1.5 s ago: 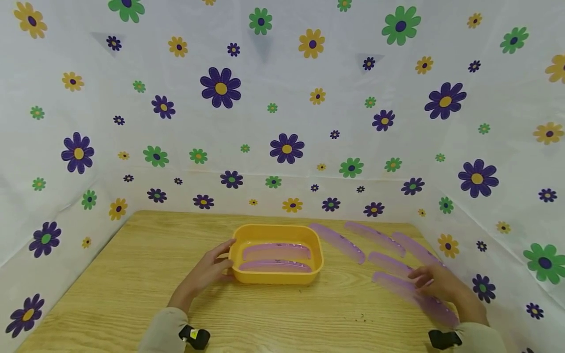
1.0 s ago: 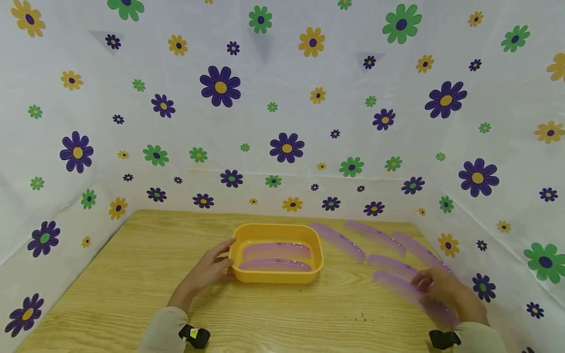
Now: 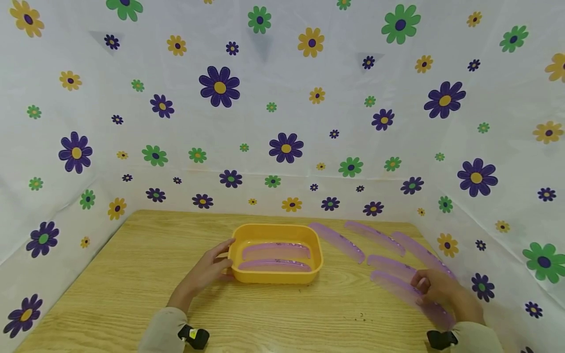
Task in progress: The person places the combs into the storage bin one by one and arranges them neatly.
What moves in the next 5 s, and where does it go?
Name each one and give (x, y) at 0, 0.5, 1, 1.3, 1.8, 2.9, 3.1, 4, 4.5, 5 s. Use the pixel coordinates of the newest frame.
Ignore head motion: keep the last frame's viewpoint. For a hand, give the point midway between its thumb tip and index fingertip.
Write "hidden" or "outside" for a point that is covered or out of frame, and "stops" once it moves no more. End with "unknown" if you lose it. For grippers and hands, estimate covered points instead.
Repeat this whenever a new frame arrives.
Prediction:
translucent purple comb: (413, 292) (410, 293) (409, 292) (405, 289) (402, 286) (387, 276) (385, 273) (379, 261) (368, 253) (353, 251)
right hand: (412, 290) (408, 290) (408, 285) (404, 280) (398, 276) (384, 266) (382, 263) (372, 249) (362, 241) (346, 240)

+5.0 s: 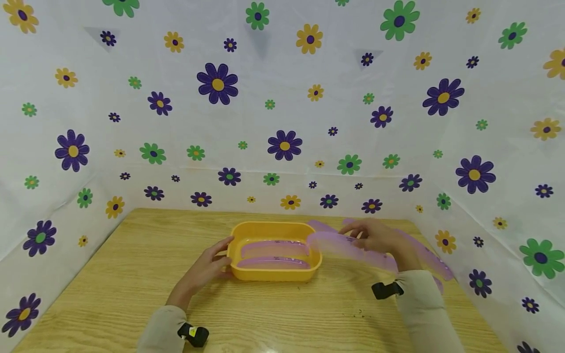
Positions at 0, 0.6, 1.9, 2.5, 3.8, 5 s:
translucent purple comb: (351, 248) (337, 247) (307, 246) (299, 246) (286, 251) (276, 255)
right hand: (345, 237) (333, 236) (308, 236) (301, 237) (288, 239) (278, 246)

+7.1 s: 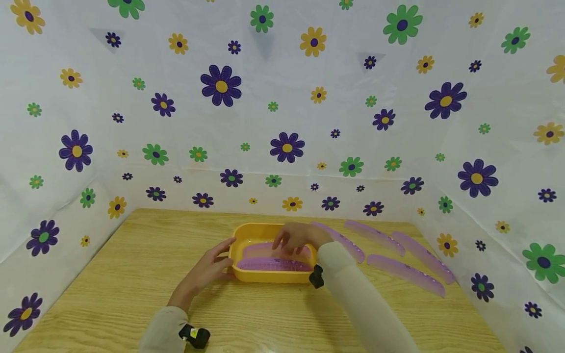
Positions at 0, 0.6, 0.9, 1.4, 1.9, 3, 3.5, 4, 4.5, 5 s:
right hand: (280, 249) (287, 244) (290, 242) (296, 240) (303, 238) (326, 232) (335, 233) (339, 237) stops

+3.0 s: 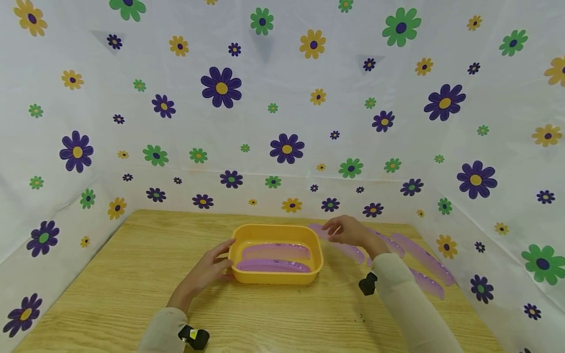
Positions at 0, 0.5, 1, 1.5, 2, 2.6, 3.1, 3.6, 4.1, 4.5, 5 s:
translucent purple comb: (341, 245) (341, 245) (341, 245) (341, 245) (341, 245) (338, 241) (337, 240) (342, 241) (348, 239) (350, 234) (352, 231)
right hand: (325, 233) (334, 234) (338, 238) (342, 238) (342, 239) (340, 239) (336, 238) (340, 235) (344, 231) (348, 228) (349, 221)

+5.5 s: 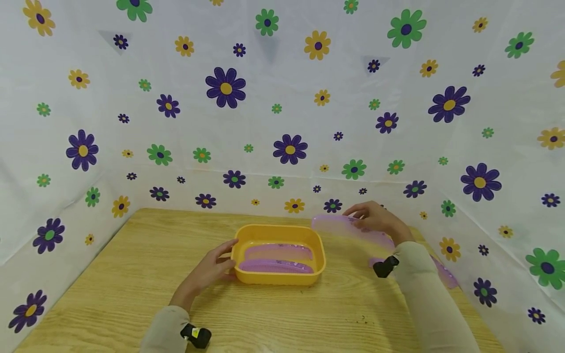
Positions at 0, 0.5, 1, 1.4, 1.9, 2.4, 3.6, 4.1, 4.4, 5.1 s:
translucent purple comb: (352, 227) (344, 225) (332, 226) (321, 228) (313, 229) (304, 231) (290, 236) (286, 238) (284, 239) (281, 242)
right hand: (347, 218) (338, 218) (329, 220) (321, 221) (313, 223) (305, 224) (292, 229) (289, 230) (286, 231) (283, 234)

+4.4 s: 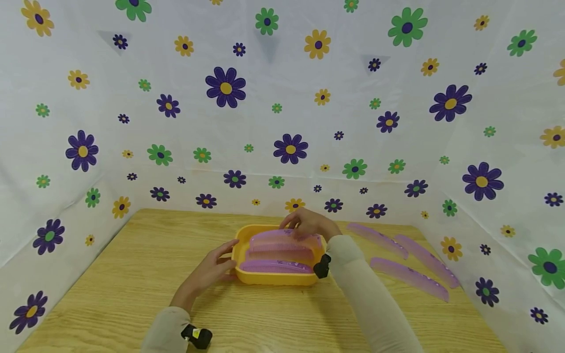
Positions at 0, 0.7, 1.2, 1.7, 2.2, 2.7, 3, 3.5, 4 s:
translucent purple comb: (285, 239) (282, 242) (280, 244) (280, 244) (280, 245) stops

